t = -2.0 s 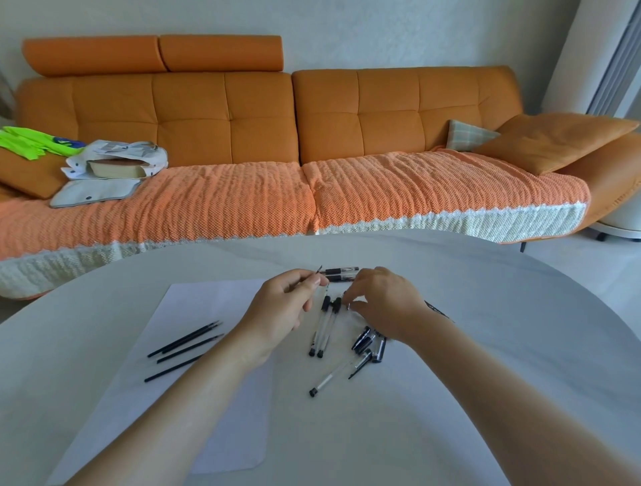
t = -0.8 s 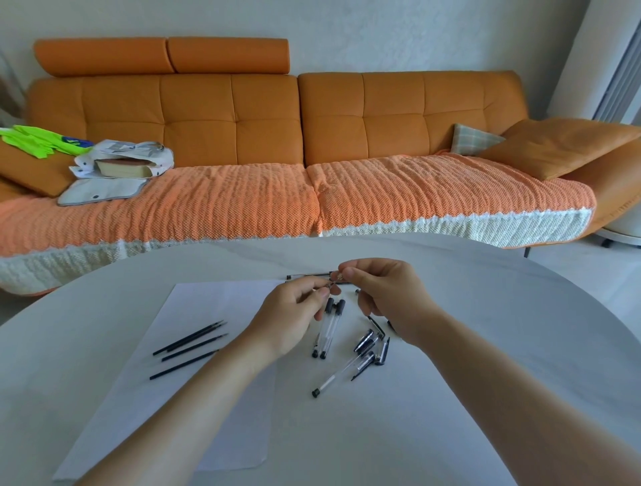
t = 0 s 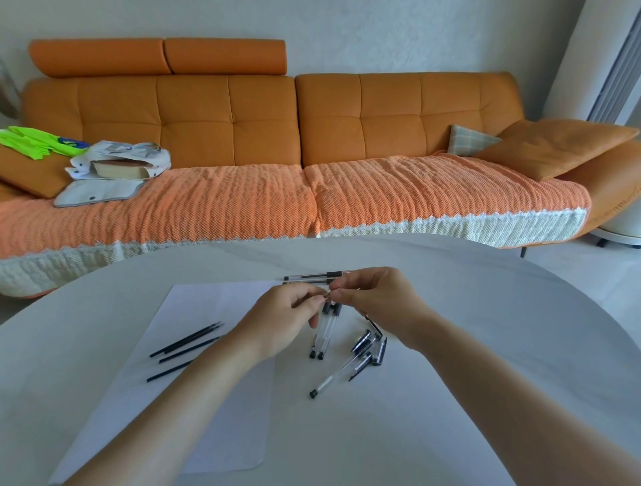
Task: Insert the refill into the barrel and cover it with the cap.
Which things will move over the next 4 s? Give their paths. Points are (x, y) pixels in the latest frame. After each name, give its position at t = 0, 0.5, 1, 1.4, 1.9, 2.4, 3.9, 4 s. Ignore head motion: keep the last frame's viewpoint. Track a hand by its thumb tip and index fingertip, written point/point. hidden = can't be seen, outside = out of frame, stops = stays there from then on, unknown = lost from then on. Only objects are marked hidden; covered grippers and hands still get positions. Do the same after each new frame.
clear pen barrel with black grip: (309, 299) (314, 307) (319, 313) (320, 309) (315, 321) (319, 313) (314, 258) (315, 249)
pen cap with black clip: (380, 352) (380, 352) (380, 352) (380, 352) (384, 350) (370, 301) (335, 258) (336, 248)
small metal pen tip: (330, 296) (339, 305) (341, 311) (342, 309) (344, 321) (349, 307) hidden hidden
left hand: (320, 294)/(328, 311) (336, 309)/(342, 318) (335, 314)/(339, 309) (332, 310)/(337, 311) (333, 318)/(337, 317) (337, 308)/(343, 313) (317, 260)/(322, 255) (318, 252)/(324, 245)
right hand: (331, 293)/(332, 291) (339, 292)/(352, 320) (338, 298)/(354, 330) (341, 297)/(346, 331) (381, 358)/(371, 349) (375, 300)/(373, 301) (344, 256)/(344, 265) (346, 244)/(343, 250)

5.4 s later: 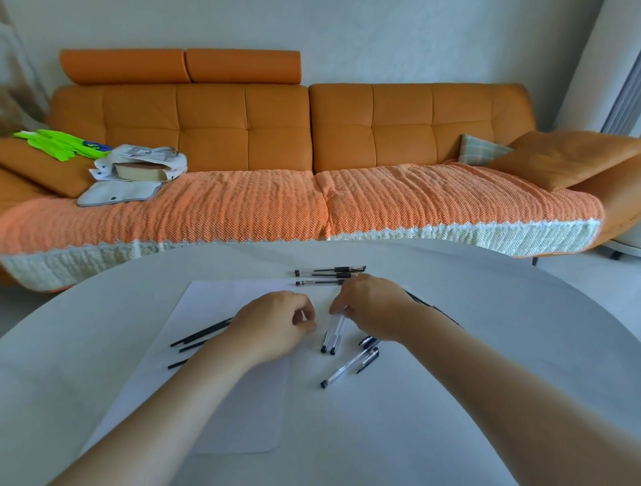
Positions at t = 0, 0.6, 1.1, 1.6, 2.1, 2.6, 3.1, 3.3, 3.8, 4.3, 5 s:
clear pen barrel with black grip: (330, 333) (295, 303) (225, 310) (198, 313) (252, 295) (297, 295) (307, 294) (306, 293) (308, 298) (304, 295) (302, 297)
black ink refill: (180, 363) (180, 363) (180, 363) (183, 361) (286, 283) (361, 263) (363, 263) (363, 261) (350, 268) hidden hidden
small metal pen tip: hidden hidden (324, 308) (324, 308) hidden hidden hidden hidden hidden hidden (333, 277)
left hand: (316, 320)/(313, 319) (295, 306)/(294, 301) (220, 310)/(231, 304) (216, 315)/(203, 326) (274, 292)/(268, 311) (308, 289)/(323, 293) (313, 287)/(329, 296) (313, 286)/(328, 295) (322, 288)/(333, 303) (319, 283)/(328, 302) (313, 286)/(328, 296)
right hand: (352, 305)/(327, 310) (301, 300)/(297, 298) (233, 319)/(233, 310) (223, 336)/(224, 338) (303, 287)/(300, 280) (359, 264)/(352, 270) (364, 260)/(357, 267) (364, 260)/(358, 267) (346, 276)/(339, 274) (355, 294)/(365, 302) (340, 268)/(333, 271)

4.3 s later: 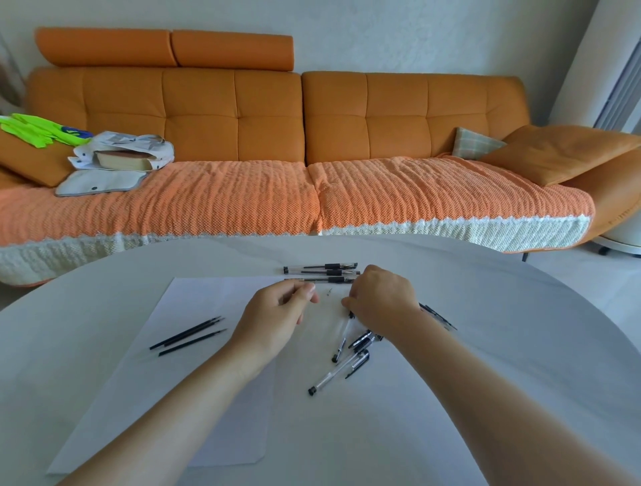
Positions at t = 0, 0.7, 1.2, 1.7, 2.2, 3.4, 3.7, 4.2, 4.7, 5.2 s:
clear pen barrel with black grip: (291, 295) (288, 298) (296, 302) (295, 332) (315, 333) (312, 331) (318, 301) (315, 319) (310, 318) (303, 313)
pen cap with black clip: (360, 340) (360, 340) (360, 340) (360, 340) (360, 340) (360, 340) (360, 340) (358, 338) (344, 303) (341, 304)
small metal pen tip: hidden (321, 278) (317, 289) (323, 293) (338, 285) (343, 288) (335, 292) (342, 314) (341, 315) (329, 309)
left hand: (307, 283)/(316, 303) (301, 286)/(316, 297) (306, 291)/(322, 303) (318, 307)/(323, 307) (333, 299)/(340, 297) (336, 305)/(341, 303) (328, 303)/(332, 308) (325, 315)/(332, 320) (324, 317)/(329, 315) (314, 311)/(320, 312)
right hand: (345, 293)/(356, 301) (329, 267)/(322, 270) (323, 284)/(319, 285) (319, 284)/(323, 288) (327, 281)/(334, 288) (339, 281)/(347, 291) (333, 286)/(339, 298) (362, 331)/(356, 330) (355, 300)/(348, 307) (355, 298)/(346, 306)

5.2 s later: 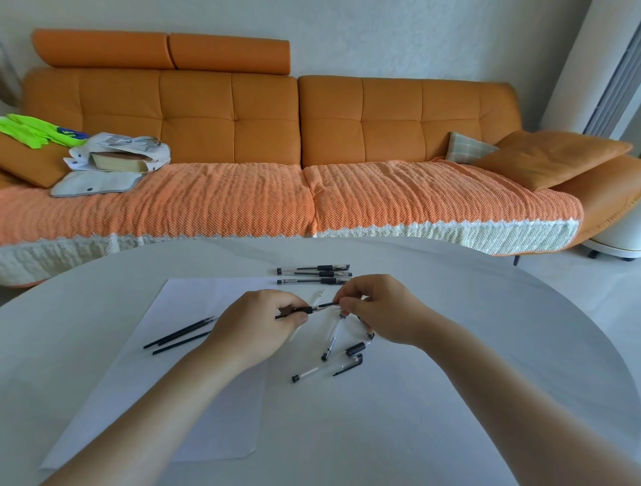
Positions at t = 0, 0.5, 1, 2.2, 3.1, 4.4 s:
clear pen barrel with black grip: (294, 313) (292, 312) (298, 307) (313, 289) stops
pen cap with black clip: (332, 305) (331, 301) (321, 305) (342, 289) stops
clear pen barrel with black grip: (364, 299) (364, 299) (364, 299) (364, 299) (404, 316) (133, 327)
left hand: (305, 310)/(311, 312) (303, 311)/(311, 313) (307, 310)/(302, 321) (307, 311)/(302, 311) (373, 307)/(385, 314) (178, 333)/(176, 329)
right hand: (345, 298)/(337, 306) (342, 295)/(335, 301) (329, 306)/(327, 312) (346, 285)/(342, 280) (397, 306)/(400, 302) (206, 322)/(204, 325)

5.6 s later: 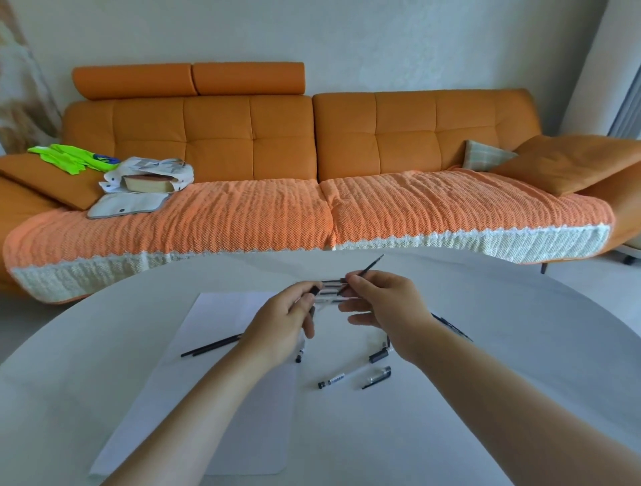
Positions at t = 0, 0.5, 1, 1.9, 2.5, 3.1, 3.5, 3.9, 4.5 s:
clear pen barrel with black grip: (306, 304) (320, 315) (310, 312) (303, 319) (323, 339) (328, 347) (307, 318) (303, 319) (298, 324)
small metal pen tip: (403, 315) (403, 315) (403, 315) (403, 315) (403, 315) (403, 315) (401, 311) (355, 301) (318, 318)
left hand: (311, 292)/(327, 286) (323, 306)/(346, 294) (330, 296)/(341, 301) (321, 284)/(331, 305) (352, 358)/(339, 345) (354, 373)/(334, 357) (333, 316)/(323, 328) (326, 314)/(325, 323) (311, 327)/(319, 332)
right hand: (353, 277)/(345, 284) (371, 274)/(362, 281) (371, 274)/(361, 275) (380, 306)/(368, 305) (389, 333)/(375, 330) (427, 325)/(416, 327) (404, 308)/(402, 312) (362, 299)/(359, 298) (323, 316)/(322, 313)

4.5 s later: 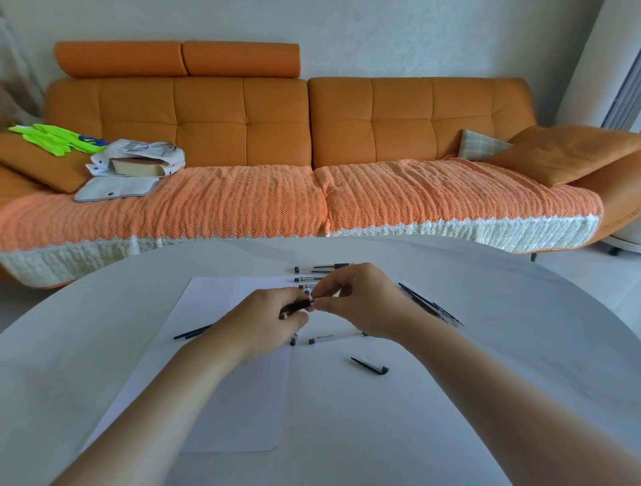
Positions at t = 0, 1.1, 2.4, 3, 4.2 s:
clear pen barrel with black grip: (291, 309) (299, 267) (329, 286) (321, 290) (319, 295)
pen cap with black clip: (381, 322) (381, 322) (381, 322) (381, 322) (356, 282)
small metal pen tip: (311, 302) (322, 261) hidden hidden (344, 291)
left hand: (305, 311)/(313, 315) (307, 269)/(306, 259) (316, 307)/(298, 303) (323, 298)/(323, 276) (326, 293)/(329, 293)
right hand: (316, 300)/(316, 297) (323, 252)/(338, 281) (357, 281)/(354, 280) (335, 287)/(332, 283) (360, 285)/(360, 282)

